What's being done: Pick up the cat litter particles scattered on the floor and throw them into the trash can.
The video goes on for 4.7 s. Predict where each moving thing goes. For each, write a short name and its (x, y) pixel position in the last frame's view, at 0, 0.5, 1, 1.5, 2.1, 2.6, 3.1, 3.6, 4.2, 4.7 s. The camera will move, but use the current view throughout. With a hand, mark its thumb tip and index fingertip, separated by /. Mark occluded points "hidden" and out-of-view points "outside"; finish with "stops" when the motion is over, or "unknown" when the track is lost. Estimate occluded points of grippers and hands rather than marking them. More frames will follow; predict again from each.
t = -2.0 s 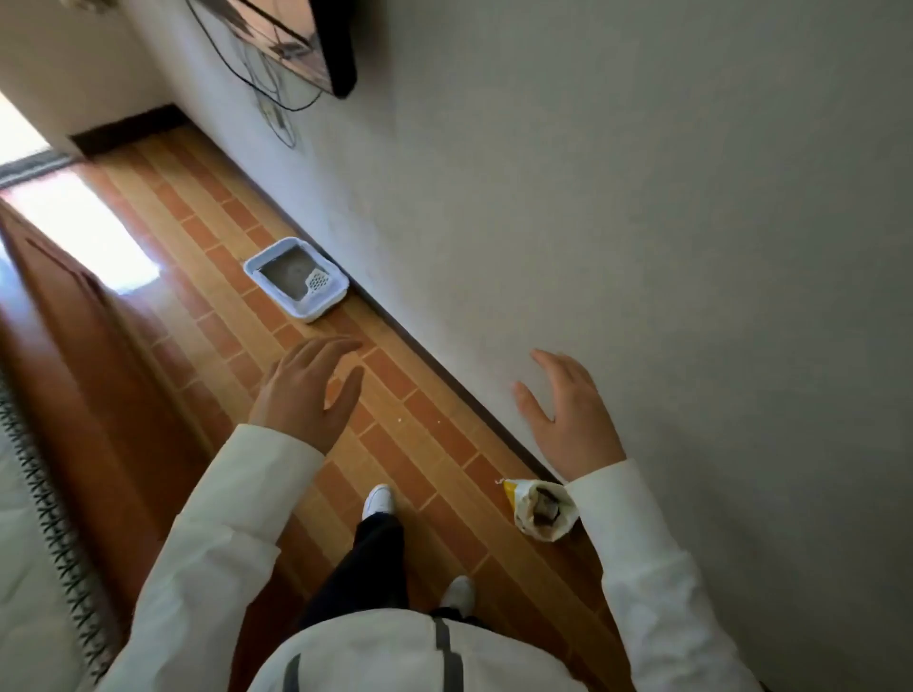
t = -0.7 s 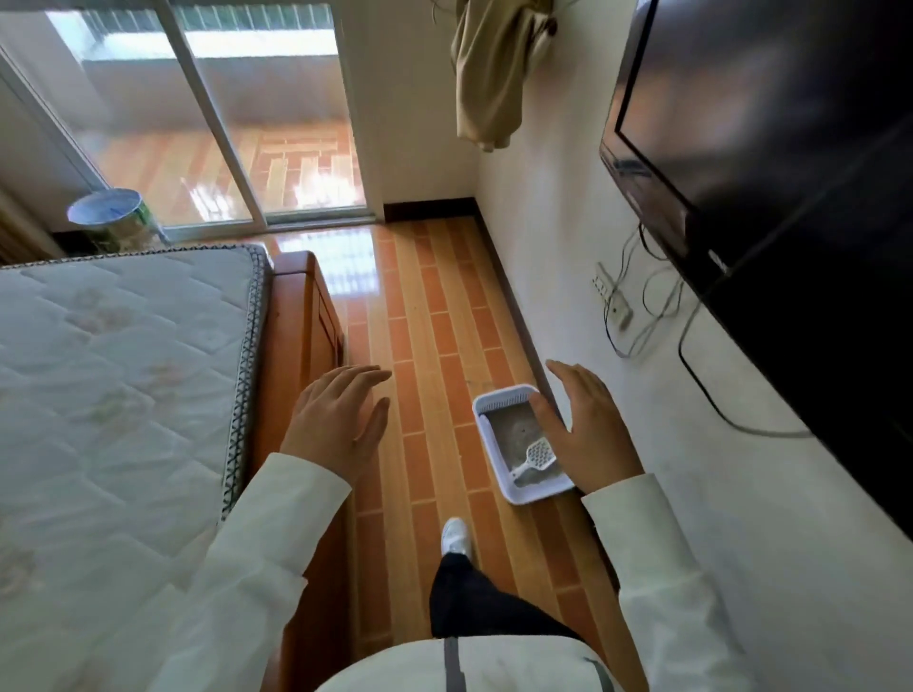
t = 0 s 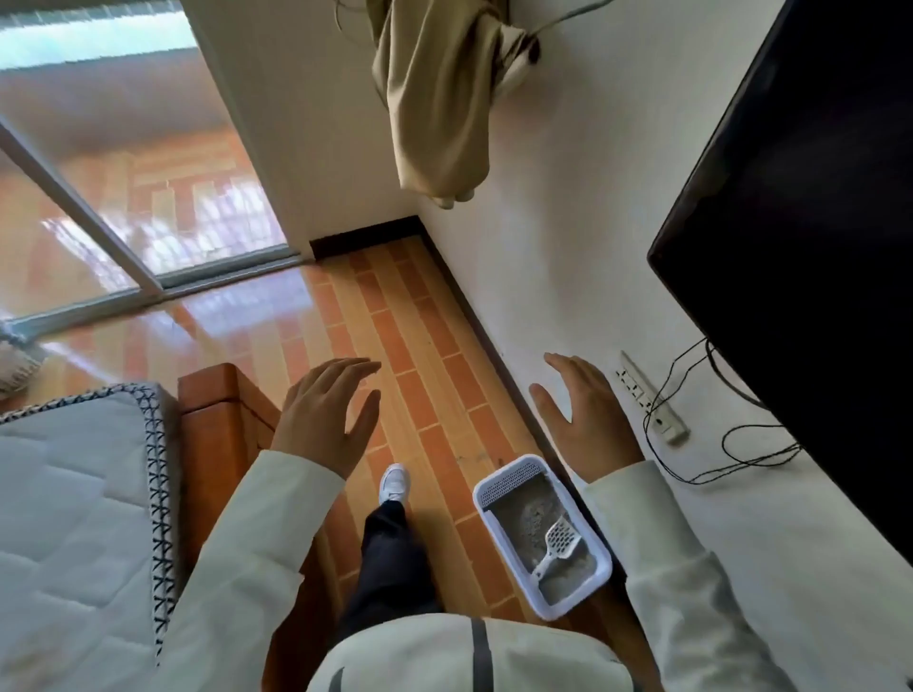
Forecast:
grey cat litter granules: hidden hidden (457, 442) (457, 442) (457, 442) (457, 442) (451, 434) (444, 427) (442, 423) (443, 417)
left hand: (374, 390)/(376, 371) (406, 236)/(416, 229) (433, 302)/(439, 301) (464, 377)/(469, 374) (462, 405)/(470, 405) (462, 417)/(472, 420) (458, 432)/(470, 436) (450, 427)/(462, 430) (448, 423)/(460, 425) (449, 416)/(461, 419)
right hand: (536, 384)/(545, 354) (509, 281)/(529, 273) (507, 347)/(522, 342) (504, 416)/(511, 418) (476, 447)/(485, 454) (480, 459)/(479, 460) (454, 435)/(458, 440) (478, 455)/(482, 452) (484, 424)/(489, 431) (478, 425)/(480, 427)

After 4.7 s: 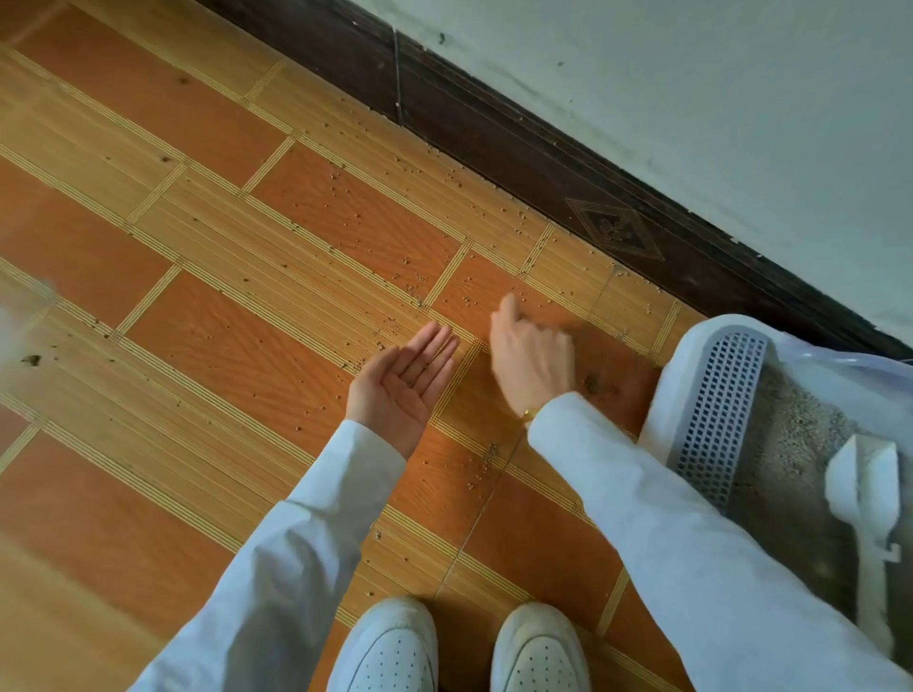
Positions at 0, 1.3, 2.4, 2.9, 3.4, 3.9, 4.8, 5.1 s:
grey cat litter granules: (408, 384) (407, 421) hidden (402, 435) (411, 438) (420, 442) (432, 422) (444, 426)
left hand: (407, 350)/(448, 333) (406, 380)/(446, 362) (436, 407)/(477, 396) (402, 392)/(443, 374) (438, 413)/(481, 401) (422, 401)/(466, 389) (432, 388)/(474, 375) (449, 393)/(486, 386)
right hand: (503, 319)/(511, 321) (471, 438)/(507, 437) (442, 423)/(449, 431) (491, 456)/(499, 438) (452, 419)/(456, 425) (535, 429)/(557, 428) (538, 403)/(546, 396) (482, 402)/(493, 403)

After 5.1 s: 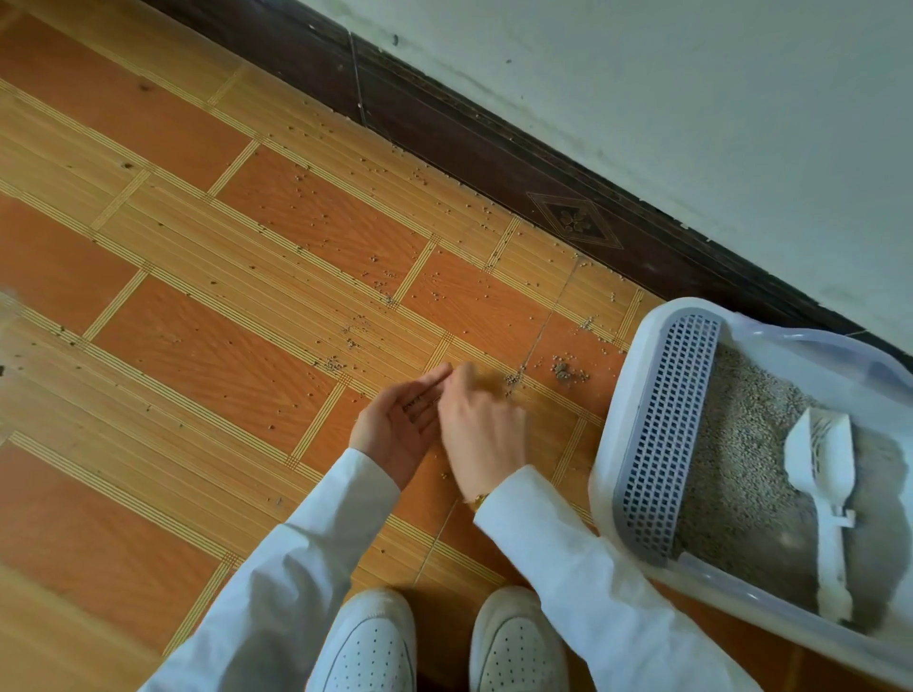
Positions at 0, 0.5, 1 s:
grey cat litter granules: (408, 414) (409, 405) (410, 395)
right hand: (451, 393)/(461, 392) (559, 346)/(581, 341) (477, 355)/(491, 348)

